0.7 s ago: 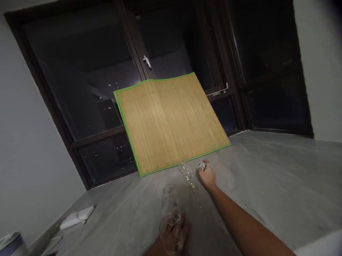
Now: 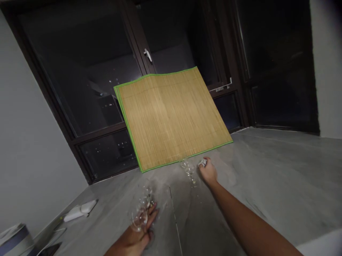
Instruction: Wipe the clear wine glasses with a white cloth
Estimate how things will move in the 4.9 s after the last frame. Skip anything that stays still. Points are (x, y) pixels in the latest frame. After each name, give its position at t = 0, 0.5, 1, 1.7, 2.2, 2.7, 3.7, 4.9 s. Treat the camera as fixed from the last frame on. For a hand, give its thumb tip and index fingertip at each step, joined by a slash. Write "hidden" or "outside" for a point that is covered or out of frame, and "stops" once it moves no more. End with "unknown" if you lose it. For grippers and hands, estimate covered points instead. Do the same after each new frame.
bunch of clear wine glasses: (143, 208) (132, 196) (128, 199) (125, 203) stops
clear wine glass: (189, 171) (189, 171) (189, 171) (189, 171) (189, 171) (189, 171) (173, 193) (148, 187)
left hand: (150, 232)/(158, 210) (139, 211)/(143, 197) (135, 218)/(139, 201) (128, 226)/(134, 209) (110, 238)/(116, 219) (165, 228)/(167, 220) (184, 213)/(185, 196) (152, 200)/(152, 191)

